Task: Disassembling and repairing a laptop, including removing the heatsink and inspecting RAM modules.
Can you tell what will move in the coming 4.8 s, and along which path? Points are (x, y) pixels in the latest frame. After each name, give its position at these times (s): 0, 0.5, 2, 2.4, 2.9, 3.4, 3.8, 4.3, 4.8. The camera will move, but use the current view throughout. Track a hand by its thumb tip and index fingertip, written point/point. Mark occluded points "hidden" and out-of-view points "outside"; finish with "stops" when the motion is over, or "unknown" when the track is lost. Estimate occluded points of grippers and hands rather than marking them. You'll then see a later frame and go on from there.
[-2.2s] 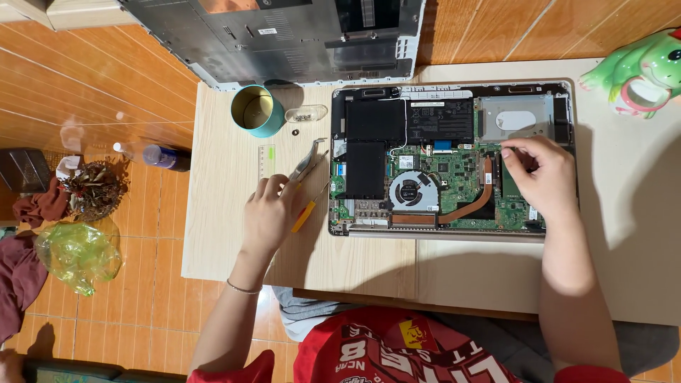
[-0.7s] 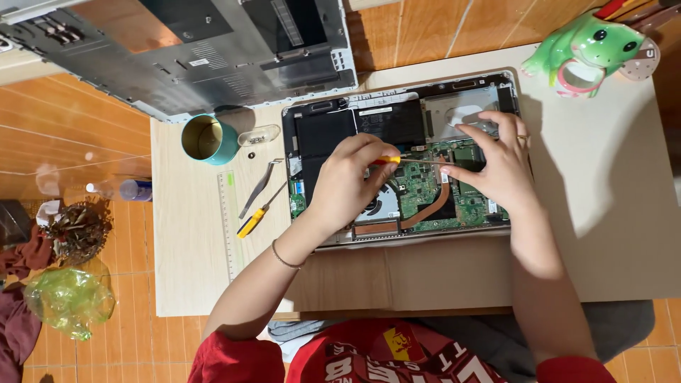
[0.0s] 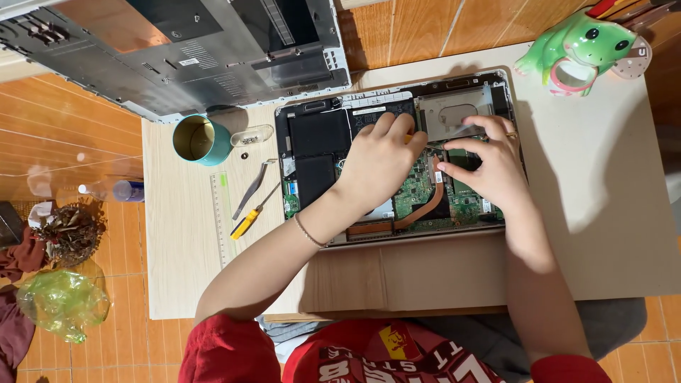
left hand: (406, 151)/(410, 144) (434, 152)/(438, 140) (472, 156)/(475, 146) (494, 128)/(491, 113) (484, 134)/(482, 122) (477, 138)/(482, 131) (481, 130)/(486, 123) (475, 132)/(478, 120) (481, 142)/(487, 130)
right hand: (441, 168)/(448, 149) (449, 169)/(456, 148) (458, 147)/(469, 128) (453, 162)/(465, 126) (451, 167)/(463, 133) (453, 163)/(463, 135) (452, 164)/(467, 124) (451, 166)/(465, 128) (451, 164)/(464, 133)

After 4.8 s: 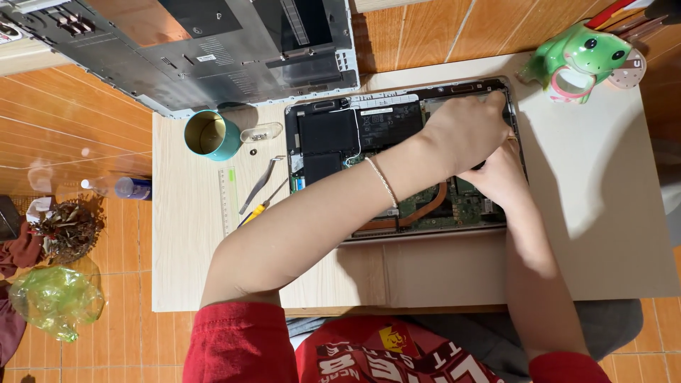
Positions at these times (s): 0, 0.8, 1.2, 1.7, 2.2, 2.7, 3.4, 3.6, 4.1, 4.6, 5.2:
red and yellow screwdriver: hidden (423, 141) (243, 199) (267, 222) (276, 219) stops
curved metal tweezers: (260, 184) (260, 184) (260, 184) (260, 184) (257, 185) (261, 192) (401, 199) (397, 196) (407, 167) (394, 168) (420, 148)
left hand: (482, 145)/(487, 134) (427, 127)/(411, 132) (244, 206)/(241, 197) (268, 228)/(262, 221) (260, 195)/(252, 186) (265, 193)/(266, 178) (416, 200)/(413, 197) (408, 199)/(402, 195) (418, 176)/(413, 169) (408, 176)/(406, 172) (433, 157)/(429, 145)
right hand: (451, 167)/(464, 138) (447, 167)/(455, 149) (452, 153)/(453, 149) (452, 152)/(453, 148) (456, 152)/(455, 150) (468, 146)/(466, 142) (465, 148)/(463, 142) (464, 148)/(463, 142) (462, 149)/(461, 143) (461, 149)/(461, 143) (455, 157)/(452, 149)

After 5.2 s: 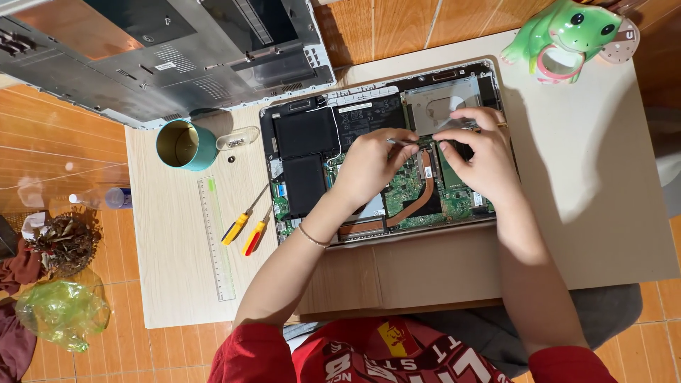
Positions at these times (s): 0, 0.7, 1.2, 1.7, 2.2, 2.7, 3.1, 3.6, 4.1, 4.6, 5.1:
red and yellow screwdriver: (263, 223) (263, 223) (263, 223) (263, 223) (263, 223) (263, 223) (263, 223) (263, 223) (263, 223) (246, 221) (362, 209)
curved metal tweezers: (402, 141) (413, 136) (412, 138) (406, 134) (251, 145) (138, 173) (221, 198) (241, 190) stops
left hand: (418, 149)/(414, 137) (425, 143)/(423, 135) (424, 145)/(422, 135) (420, 140)/(416, 132) (272, 141)/(276, 133) (155, 159)/(153, 157) (234, 200)/(232, 192) (232, 214)/(239, 195) (249, 226)/(247, 207) (242, 236)/(240, 221) (355, 216)/(351, 203)

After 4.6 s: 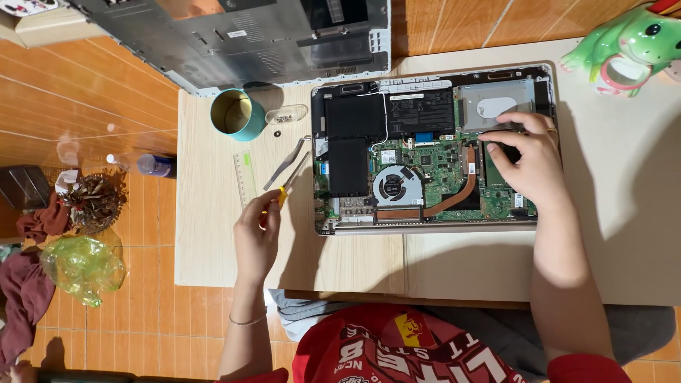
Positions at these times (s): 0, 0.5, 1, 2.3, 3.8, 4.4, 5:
red and yellow screwdriver: (283, 191) (406, 190) (469, 161) hidden hidden hidden hidden
left hand: (277, 205)/(276, 191) (398, 196)/(395, 183) (471, 173)/(456, 168) (523, 181)/(540, 163) (510, 172)/(524, 152) (506, 171)/(505, 167) (483, 157)/(477, 162)
right hand: (490, 148)/(484, 137) (480, 154)/(480, 141) (478, 161)/(481, 137) (491, 152)/(486, 139) (491, 151)/(497, 119) (489, 161)/(495, 119) (485, 175)/(484, 138)

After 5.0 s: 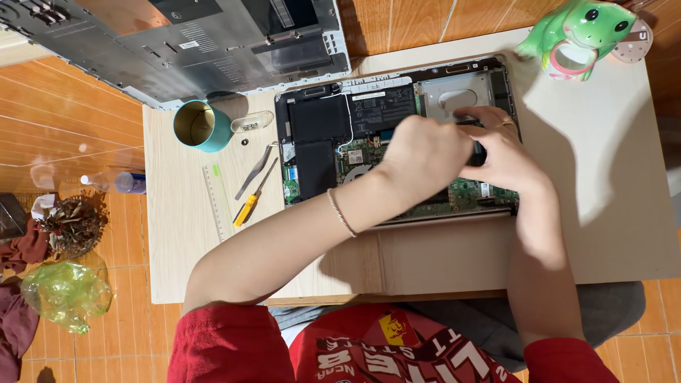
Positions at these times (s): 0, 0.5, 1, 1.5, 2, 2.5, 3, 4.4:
red and yellow screwdriver: hidden (320, 156) (249, 202) (264, 204) stops
curved metal tweezers: (255, 170) (255, 170) (255, 170) (255, 170) (256, 164) (279, 172) (406, 173) (420, 161)
left hand: (447, 152)/(442, 158) (315, 170)/(307, 146) (243, 220)/(237, 215) (267, 204)/(259, 200) (264, 166)/(258, 165) (274, 162)/(277, 151) (421, 168)/(428, 165) (431, 171)/(430, 170)
right hand: (455, 169)/(451, 133) (454, 166)/(448, 133) (449, 157)/(449, 134) (449, 156)/(449, 135) (450, 155)/(449, 134) (448, 157)/(448, 135) (449, 167)/(444, 135) (447, 165)/(445, 133)

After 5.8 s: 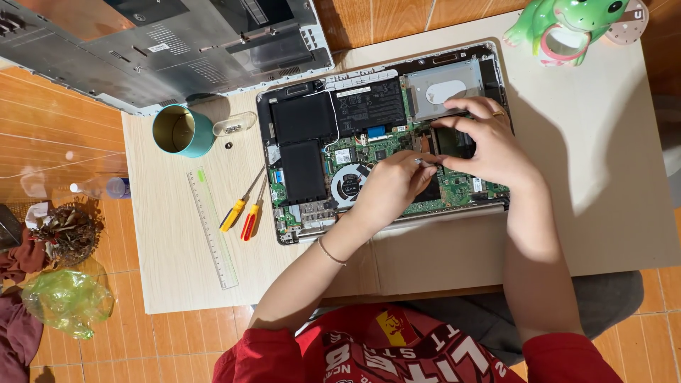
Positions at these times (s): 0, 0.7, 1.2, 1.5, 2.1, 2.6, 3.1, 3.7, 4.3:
curved metal tweezers: (424, 163) (430, 168) (407, 166) (306, 172) (156, 144) (232, 181) (238, 187) stops
left hand: (434, 171)/(432, 164) (438, 170)/(439, 161) (417, 169)/(417, 163) (317, 174)/(324, 167) (167, 143)/(162, 139) (232, 203)/(235, 187) (253, 208)/(257, 180) (379, 219)/(371, 203) (336, 228)/(326, 211)
right hand: (443, 160)/(437, 129) (443, 165)/(435, 129) (441, 154)/(438, 127) (439, 154)/(436, 128) (440, 156)/(440, 129) (440, 154)/(439, 129) (445, 145)/(439, 130) (444, 143)/(443, 134) (441, 151)/(440, 131)

